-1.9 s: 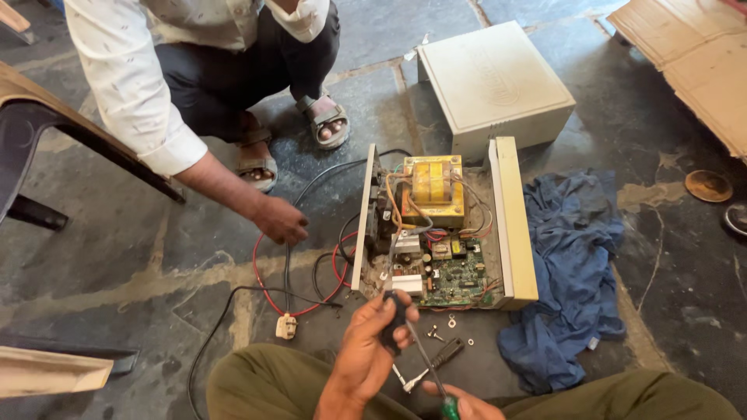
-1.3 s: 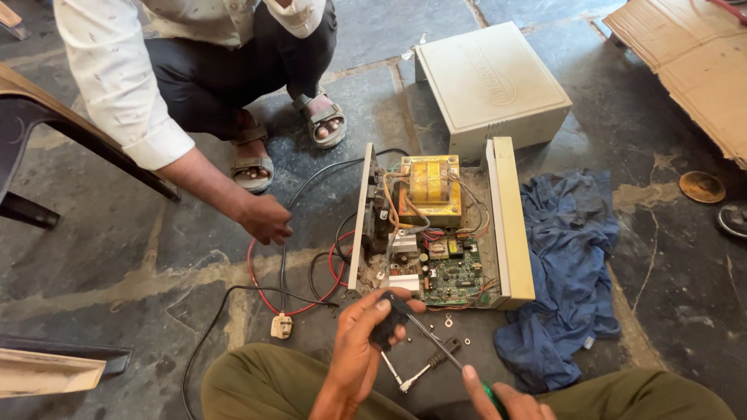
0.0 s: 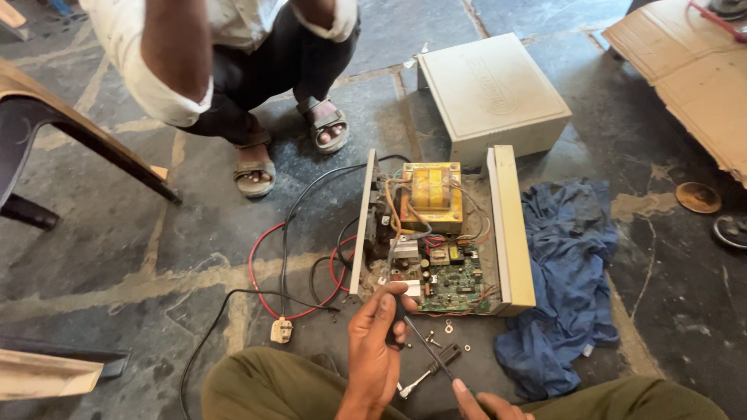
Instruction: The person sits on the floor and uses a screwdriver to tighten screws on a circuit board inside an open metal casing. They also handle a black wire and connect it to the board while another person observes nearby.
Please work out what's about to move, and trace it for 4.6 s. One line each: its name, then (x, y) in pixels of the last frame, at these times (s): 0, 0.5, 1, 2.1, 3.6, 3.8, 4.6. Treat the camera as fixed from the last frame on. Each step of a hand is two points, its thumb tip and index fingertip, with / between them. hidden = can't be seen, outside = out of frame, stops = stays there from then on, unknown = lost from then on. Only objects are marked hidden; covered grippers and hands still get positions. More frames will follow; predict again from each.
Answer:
green-handled screwdriver: (446, 370) (452, 368) (443, 382) (442, 401) hidden hidden (398, 379)
dark cloth strip: (397, 310) (413, 314) (441, 328) (479, 361) (495, 370) (466, 350) (464, 353)
left hand: (388, 299)/(402, 285) (410, 312)/(419, 303) (444, 335)/(452, 311) (451, 347)/(466, 346) (480, 360)/(469, 329) (456, 338)/(457, 332) (427, 326)/(426, 315)
right hand: (467, 393)/(464, 381) (460, 409)/(459, 385) (464, 409)/(472, 380) (530, 385)/(525, 372) (499, 365)/(488, 333) (473, 359)/(467, 332) (506, 379)/(505, 367)

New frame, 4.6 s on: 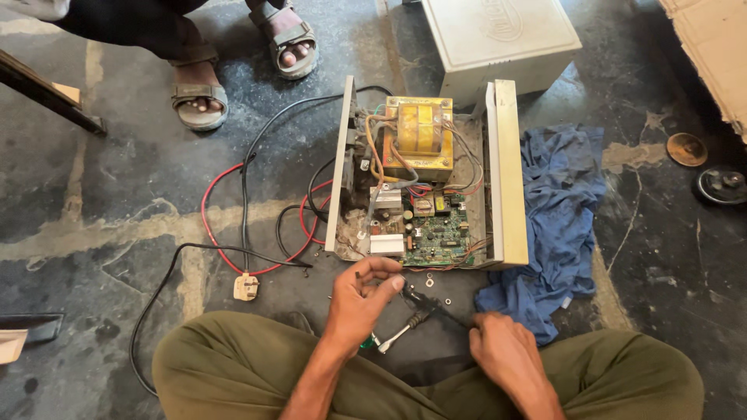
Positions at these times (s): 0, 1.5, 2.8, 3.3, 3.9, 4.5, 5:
green-handled screwdriver: (366, 338) (370, 333) (375, 332) (368, 325) (364, 303) (375, 312) (347, 310)
dark cloth strip: (434, 307) (455, 303) (458, 305) (449, 300) (448, 302) (461, 330) (437, 330)
left hand: (399, 283)/(398, 270) (438, 308)/(438, 286) (443, 306)/(439, 302) (432, 303)/(438, 292) (424, 306)/(432, 298) (434, 332)/(440, 327) (418, 321)/(421, 313)
right hand: (473, 328)/(472, 316) (454, 307)/(447, 287) (456, 301)/(452, 292) (451, 306)/(449, 299) (474, 310)/(465, 305) (467, 325)/(471, 322) (460, 350)/(461, 342)

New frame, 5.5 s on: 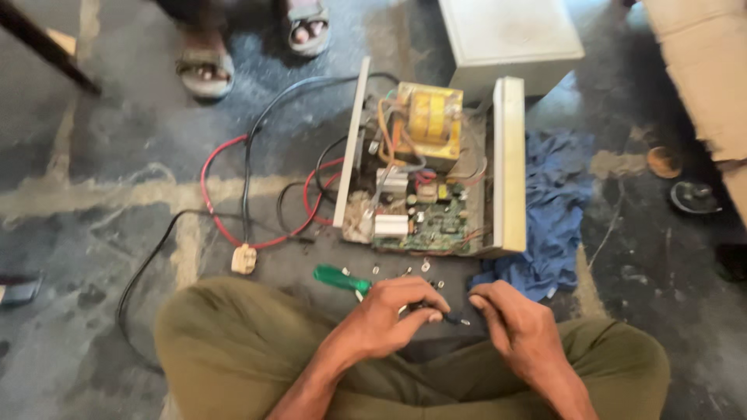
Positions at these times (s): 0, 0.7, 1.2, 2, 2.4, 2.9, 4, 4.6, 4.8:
green-handled screwdriver: (373, 289) (371, 287) (370, 305) (372, 298) (366, 296) (377, 314) hidden hidden hidden
dark cloth strip: (452, 317) (460, 314) (454, 329) (458, 329) (454, 322) (447, 309) (426, 289) (438, 301) (447, 310)
left hand: (433, 319)/(439, 311) (433, 311)/(439, 302) (434, 323)/(440, 317) (437, 327)/(444, 322) (433, 321)/(439, 312) (434, 310)/(448, 293) (398, 265)/(407, 252) (427, 293)/(427, 279) (436, 307)/(424, 299)
right hand: (476, 328)/(474, 319) (486, 329)/(481, 314) (480, 327)/(478, 312) (476, 333)/(477, 318) (474, 333)/(472, 319) (461, 350)/(451, 323) (548, 393)/(545, 350) (447, 324)/(447, 307) (465, 336)/(467, 322)

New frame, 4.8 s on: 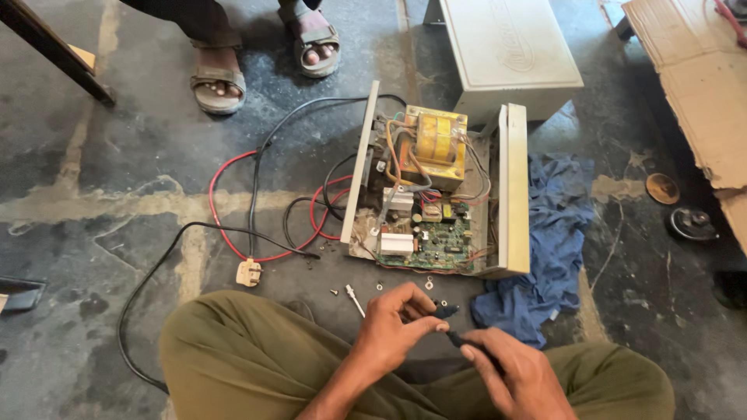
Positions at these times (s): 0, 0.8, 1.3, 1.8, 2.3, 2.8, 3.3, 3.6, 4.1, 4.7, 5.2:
green-handled screwdriver: hidden (370, 346) (376, 327) (371, 326) (374, 326) (374, 326) (374, 326) (378, 343) hidden hidden (403, 359)
dark cloth strip: (451, 327) (456, 343) (461, 330) (458, 330) (463, 334) (463, 335) (457, 342) (459, 356) (449, 326) (453, 318) (420, 304)
left hand: (440, 324)/(428, 315) (438, 343)/(439, 332) (445, 328)/(448, 314) (442, 332)/(449, 316) (440, 337)/(459, 316) (439, 335)/(459, 318) (441, 343)/(449, 329) (449, 362)/(454, 349) (437, 331)/(440, 321) (440, 340)/(453, 302) (433, 313)/(412, 305)
right hand: (469, 354)/(470, 340) (456, 372)/(457, 352) (483, 356)/(485, 353) (465, 367)/(471, 355) (477, 363)/(480, 350) (471, 376)/(473, 364) (456, 379)/(467, 373) (469, 343)/(470, 336) (449, 351)/(456, 332) (454, 329)/(458, 326) (424, 334)/(427, 328)

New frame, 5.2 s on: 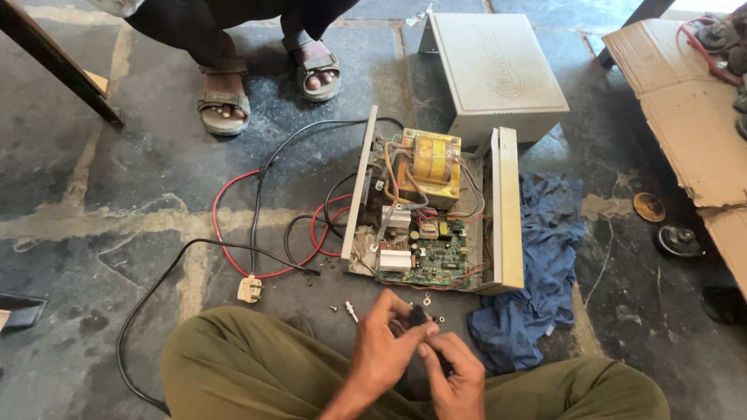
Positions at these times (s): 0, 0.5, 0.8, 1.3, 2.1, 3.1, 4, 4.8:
green-handled screwdriver: (404, 373) (409, 362) hidden hidden (403, 365) (408, 358) hidden hidden
dark cloth strip: (419, 317) (437, 301) (452, 311) (449, 318) (454, 334) (451, 311) (449, 318) (460, 310)
left hand: (432, 327)/(411, 319) (437, 330)/(430, 313) (442, 336)/(443, 319) (431, 326)/(439, 315) (434, 336)/(442, 329) (434, 322)/(437, 316) (424, 328)/(432, 328) (438, 319)/(442, 312)
right hand: (424, 348)/(427, 342) (452, 351)/(455, 342) (443, 355)/(446, 345) (450, 333)/(449, 329) (450, 343)/(452, 341) (450, 327)/(459, 319) (437, 323)/(447, 321) (455, 327)/(458, 324)

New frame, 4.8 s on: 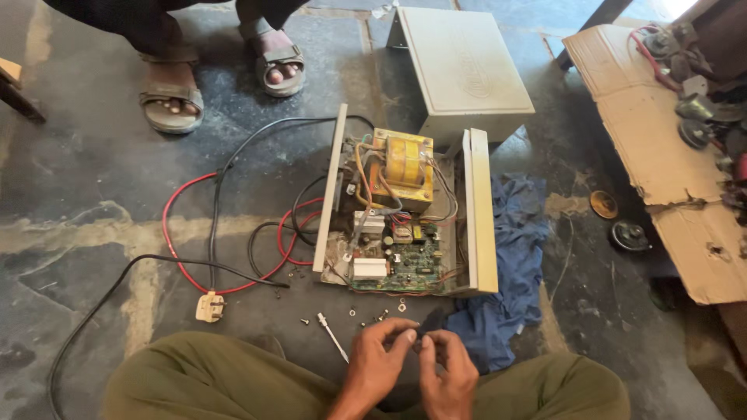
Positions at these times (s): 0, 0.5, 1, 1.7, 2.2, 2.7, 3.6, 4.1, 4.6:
green-handled screwdriver: hidden hidden (413, 360) (437, 352) (391, 331) (397, 282) (398, 260) (403, 252) (402, 261)
dark cloth strip: (431, 323) (433, 327) (403, 302) (405, 285) (366, 272) (361, 245) (360, 243) (370, 228) (375, 235)
left hand: (410, 334)/(412, 325) (414, 345)/(413, 334) (415, 334)/(413, 321) (328, 270)/(314, 240) (350, 285)/(340, 245) (348, 276)/(330, 235) (349, 276)/(336, 235) (354, 285)/(354, 246) (349, 281)/(355, 246)
right hand: (426, 341)/(429, 337) (436, 350)/(440, 344) (409, 385)/(430, 340) (438, 400)/(442, 366) (400, 382)/(405, 359) (409, 308)/(410, 285) (418, 280)/(410, 259) (422, 285)/(413, 256) (413, 292)/(409, 264)

